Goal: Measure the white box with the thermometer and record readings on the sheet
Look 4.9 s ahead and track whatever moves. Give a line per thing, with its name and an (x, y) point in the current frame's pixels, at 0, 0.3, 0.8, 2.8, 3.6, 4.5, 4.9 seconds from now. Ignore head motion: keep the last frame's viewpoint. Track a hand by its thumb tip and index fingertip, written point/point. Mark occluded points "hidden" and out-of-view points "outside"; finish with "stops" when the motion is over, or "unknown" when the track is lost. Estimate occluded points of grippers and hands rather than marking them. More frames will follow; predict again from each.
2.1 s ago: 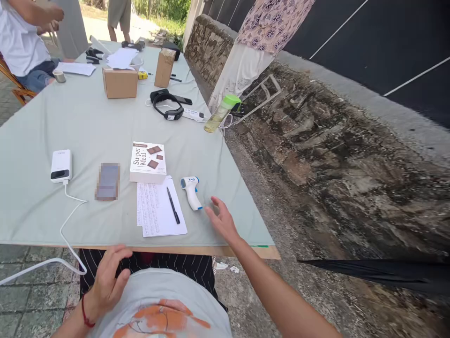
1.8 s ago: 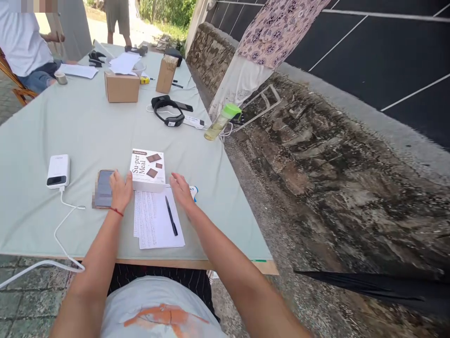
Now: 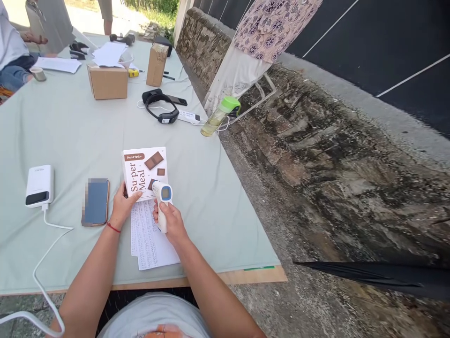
white Super Meal box: (145, 173) (145, 172) (144, 171) (138, 161) (157, 166) stops
white and blue infrared thermometer: (163, 200) (162, 200) (161, 200) (206, 211) stops
black pen: (172, 227) (172, 227) (172, 227) (172, 227) (173, 229) (173, 243) (180, 234)
white paper record sheets: (153, 237) (153, 237) (153, 237) (153, 237) (153, 237) (151, 220) (154, 219)
right hand: (159, 201)/(154, 203) (158, 201)/(154, 204) (156, 202)/(155, 208) (156, 162)/(154, 171) (169, 220)/(171, 212) (158, 240)/(162, 232) (169, 225)/(167, 218)

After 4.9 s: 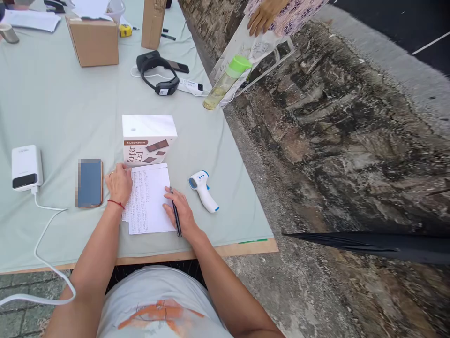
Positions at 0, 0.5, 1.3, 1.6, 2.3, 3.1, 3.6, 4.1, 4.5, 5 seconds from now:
left hand: (128, 171)/(125, 169) (141, 217)/(133, 199) (147, 205)/(147, 196) stops
right hand: (165, 205)/(163, 198) (169, 202)/(169, 193) (158, 206)/(155, 206) (158, 207)/(156, 209) stops

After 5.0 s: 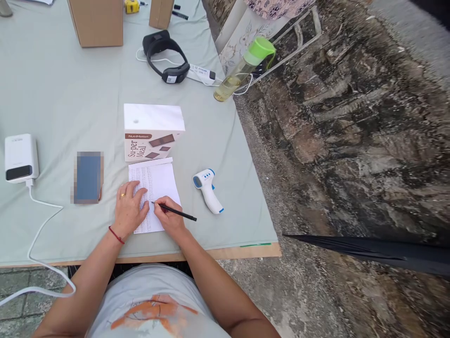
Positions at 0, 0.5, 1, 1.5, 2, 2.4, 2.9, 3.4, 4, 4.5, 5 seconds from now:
white Super Meal box: (153, 131) (153, 131) (153, 131) (153, 131) (153, 131) (153, 131) (153, 131) (150, 124) (152, 149) (142, 151) (138, 146)
white and blue infrared thermometer: (207, 190) (207, 190) (207, 190) (207, 190) (207, 190) (207, 190) (207, 190) (207, 190) (207, 190) (204, 183) (160, 184)
black pen: (175, 211) (177, 211) (177, 211) (178, 213) (177, 212) (182, 208) (179, 191) stops
left hand: (145, 200)/(147, 192) (145, 200)/(147, 192) (145, 200)/(147, 192) (145, 200)/(147, 192) (145, 200)/(147, 192) (143, 201)/(145, 192) (139, 186)/(132, 170) (129, 170)/(131, 166) (120, 162)/(132, 153) (134, 165)/(125, 155) (126, 164)/(123, 156)
right hand: (157, 204)/(156, 208) (158, 204)/(157, 206) (158, 204)/(156, 207) (158, 204)/(157, 207) (159, 204)/(158, 206) (175, 190)/(169, 184) (168, 172)/(173, 155) (150, 141)/(157, 123) (164, 144)/(162, 141) (194, 187)/(209, 176) (154, 188)/(151, 188)

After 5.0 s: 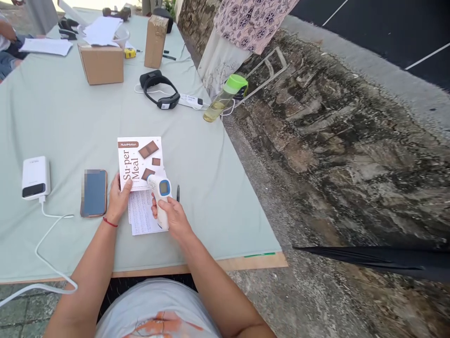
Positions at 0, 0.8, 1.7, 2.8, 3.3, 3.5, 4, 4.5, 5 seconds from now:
white Super Meal box: (141, 163) (141, 165) (143, 164) (139, 163) (137, 155) (141, 157) (143, 158) (146, 158) (148, 161)
white and blue infrared thermometer: (162, 195) (154, 192) (153, 196) (192, 189) (202, 199) stops
black pen: (178, 195) (178, 195) (178, 195) (178, 195) (178, 195) (180, 202) (179, 200) (181, 207) (174, 209)
left hand: (130, 179)/(127, 172) (133, 181)/(127, 171) (137, 178)/(121, 168) (130, 176)/(119, 167) (132, 178)/(116, 161) (132, 177)/(118, 161) (132, 177)/(120, 162) (132, 177)/(122, 163) (132, 179)/(126, 170)
right hand: (157, 199)/(154, 201) (149, 194)/(149, 199) (148, 198)/(148, 202) (185, 198)/(189, 191) (182, 200)/(187, 193) (176, 201)/(176, 192) (184, 199)/(176, 192) (178, 203)/(176, 200) (162, 206)/(162, 205)

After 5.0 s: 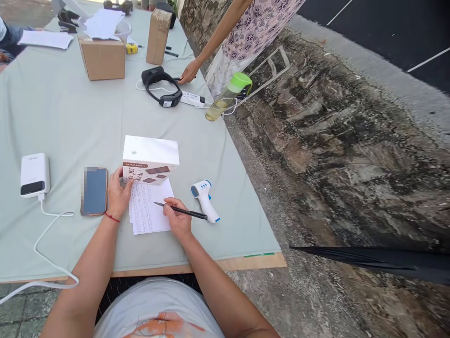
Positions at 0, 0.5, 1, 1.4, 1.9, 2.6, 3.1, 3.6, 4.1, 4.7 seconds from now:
black pen: (181, 210) (180, 210) (180, 210) (174, 210) stops
left hand: (134, 178)/(127, 168) (134, 180)/(126, 170) (138, 193)/(123, 166) stops

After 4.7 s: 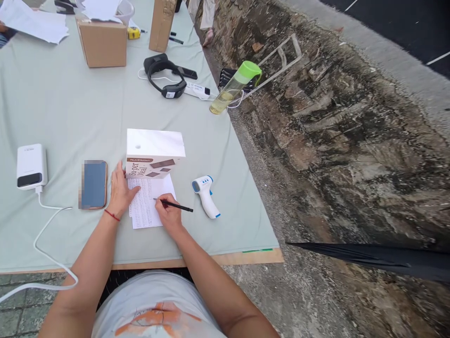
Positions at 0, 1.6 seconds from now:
black pen: (174, 205) (186, 209)

